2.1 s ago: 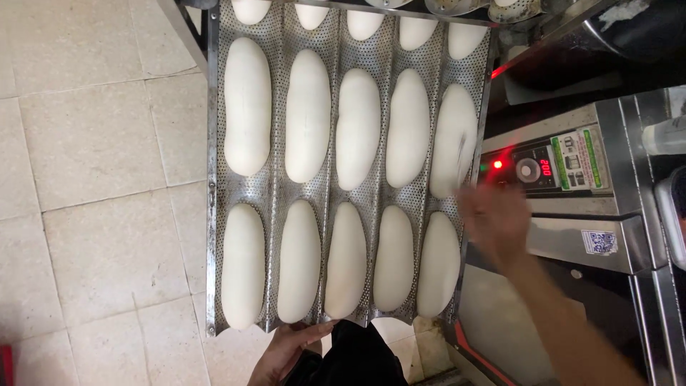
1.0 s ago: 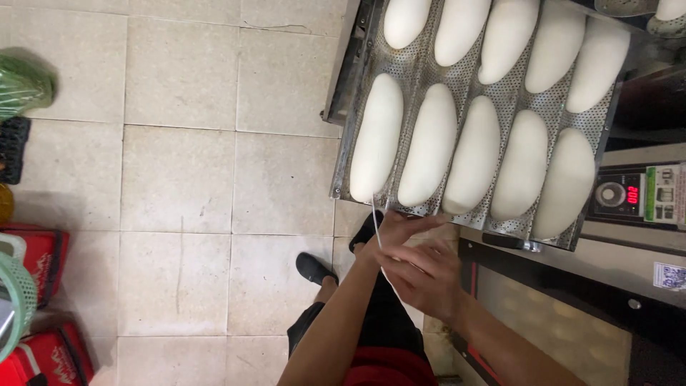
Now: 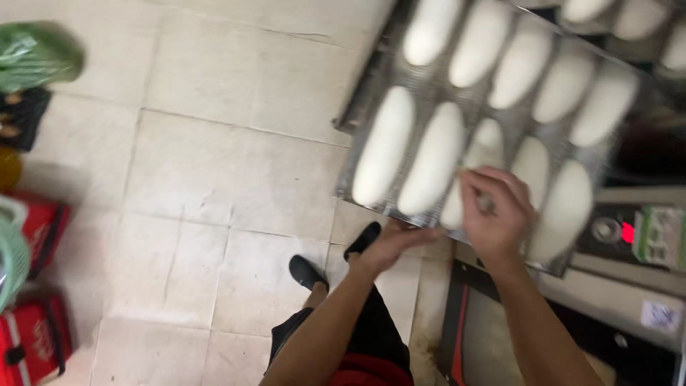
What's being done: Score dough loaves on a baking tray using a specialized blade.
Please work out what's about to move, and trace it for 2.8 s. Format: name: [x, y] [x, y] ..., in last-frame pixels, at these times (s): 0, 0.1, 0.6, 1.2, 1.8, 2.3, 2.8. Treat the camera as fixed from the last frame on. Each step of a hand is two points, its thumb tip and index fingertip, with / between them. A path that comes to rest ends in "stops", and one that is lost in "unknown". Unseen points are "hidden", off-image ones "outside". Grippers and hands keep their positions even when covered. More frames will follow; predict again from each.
thin curved scoring blade: [462, 155] [468, 149] [441, 217] [488, 214] [549, 208] [628, 207] [606, 315]
perforated metal tray of dough loaves: [509, 80] [523, 78] [529, 79] [531, 83] [531, 90] [533, 89] [525, 88]
left hand: [434, 231]/[427, 208] [437, 232]/[437, 209] [438, 236]/[440, 221] [438, 235]/[437, 218] [436, 235]/[437, 219] [436, 234]/[437, 223] [433, 223]/[437, 215]
right hand: [464, 178]/[470, 175] [466, 171]/[472, 169] [441, 247]/[442, 249] [479, 253]/[486, 258] [539, 249]/[540, 255] [619, 234]/[629, 241] [596, 352]/[606, 356]

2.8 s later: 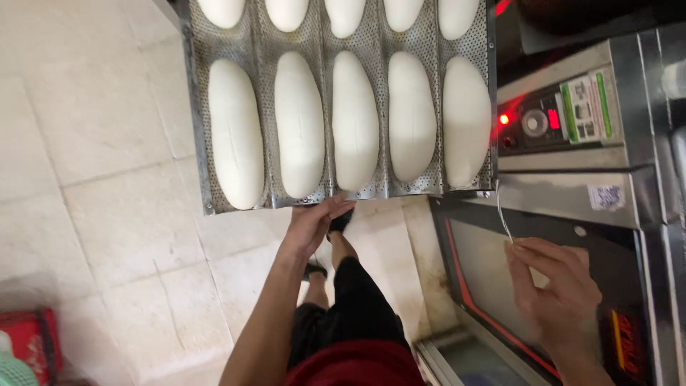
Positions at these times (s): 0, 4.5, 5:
thin curved scoring blade: [501, 214] [355, 64] [390, 4]
perforated metal tray of dough loaves: [345, 21] outside outside
right hand: [504, 253]/[511, 255] [364, 101]/[363, 99] [394, 29]/[396, 28]

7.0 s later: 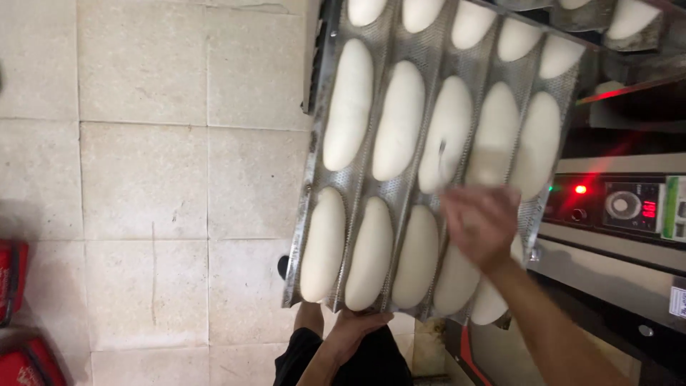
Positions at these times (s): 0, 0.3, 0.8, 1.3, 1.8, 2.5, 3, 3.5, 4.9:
thin curved scoring blade: [441, 164] [469, 115] [524, 113] [545, 171] [534, 251] [373, 113] [392, 166] [408, 210] [525, 268]
perforated metal tray of dough loaves: [442, 150] [442, 151] [432, 144] [422, 145] [429, 143] [483, 67] [488, 58] [482, 60] [484, 67]
left hand: [389, 316]/[386, 300] [388, 316]/[387, 302] [373, 312]/[371, 292] [362, 313]/[359, 290] [364, 312]/[362, 286] [410, 239]/[407, 218] [398, 248]/[398, 209] [395, 247]/[391, 210] [409, 239]/[407, 235]
right hand: [442, 205]/[444, 206] [463, 153]/[466, 152] [517, 146]/[522, 149] [539, 214]/[545, 212] [547, 267]/[547, 264] [369, 142]/[377, 141] [392, 240]/[390, 242] [415, 247]/[411, 248] [536, 294]/[534, 292]

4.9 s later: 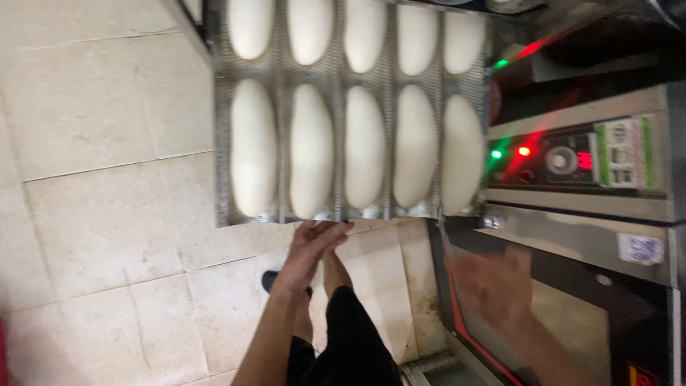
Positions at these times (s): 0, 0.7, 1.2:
thin curved scoring blade: [443, 231] [475, 228] [436, 162]
perforated metal tray of dough loaves: [362, 51] [354, 39] [348, 17]
left hand: [337, 229]/[338, 225] [333, 201]/[341, 202] [327, 23]/[335, 45]
right hand: [458, 253]/[453, 251] [496, 259]/[496, 259] [451, 190]/[456, 185]

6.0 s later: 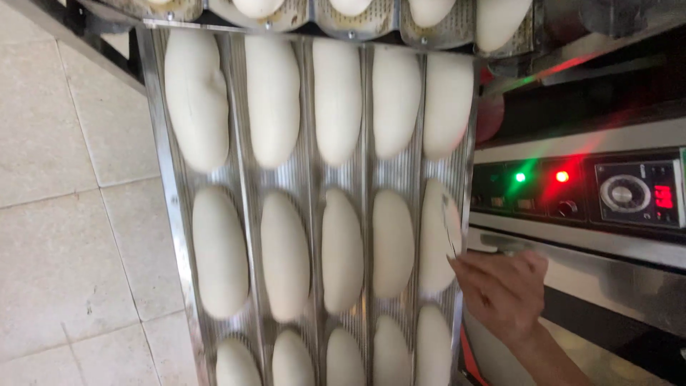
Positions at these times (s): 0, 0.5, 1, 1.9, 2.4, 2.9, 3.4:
thin curved scoring blade: [448, 228] [209, 152] [256, 157] [330, 165] [397, 196] [425, 214] [445, 227]
perforated metal tray of dough loaves: hidden hidden hidden [345, 194] [337, 193] [337, 182] [333, 188]
right hand: [456, 268]/[450, 266] [234, 188]/[237, 191] [275, 302]/[267, 303] [343, 199]/[344, 203] [406, 234]/[408, 243] [430, 303]/[428, 305] [455, 290]/[455, 280]

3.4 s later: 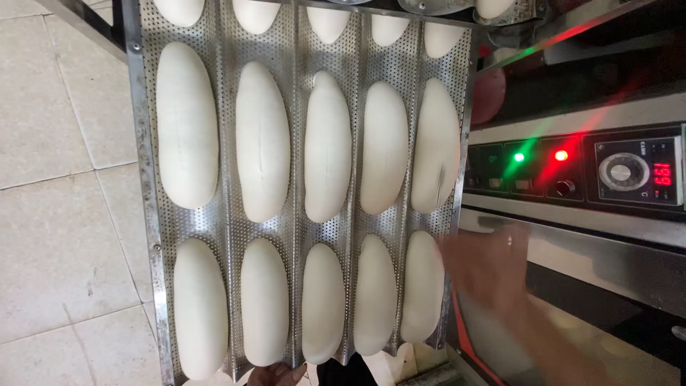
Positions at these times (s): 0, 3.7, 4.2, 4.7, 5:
thin curved scoring blade: [438, 198] [444, 163] [440, 238] [565, 334] outside
perforated metal tray of dough loaves: [325, 161] [357, 156] stops
right hand: [448, 261]/[449, 250] [458, 200]/[464, 202] [451, 228]/[449, 222] [580, 379]/[589, 385] outside

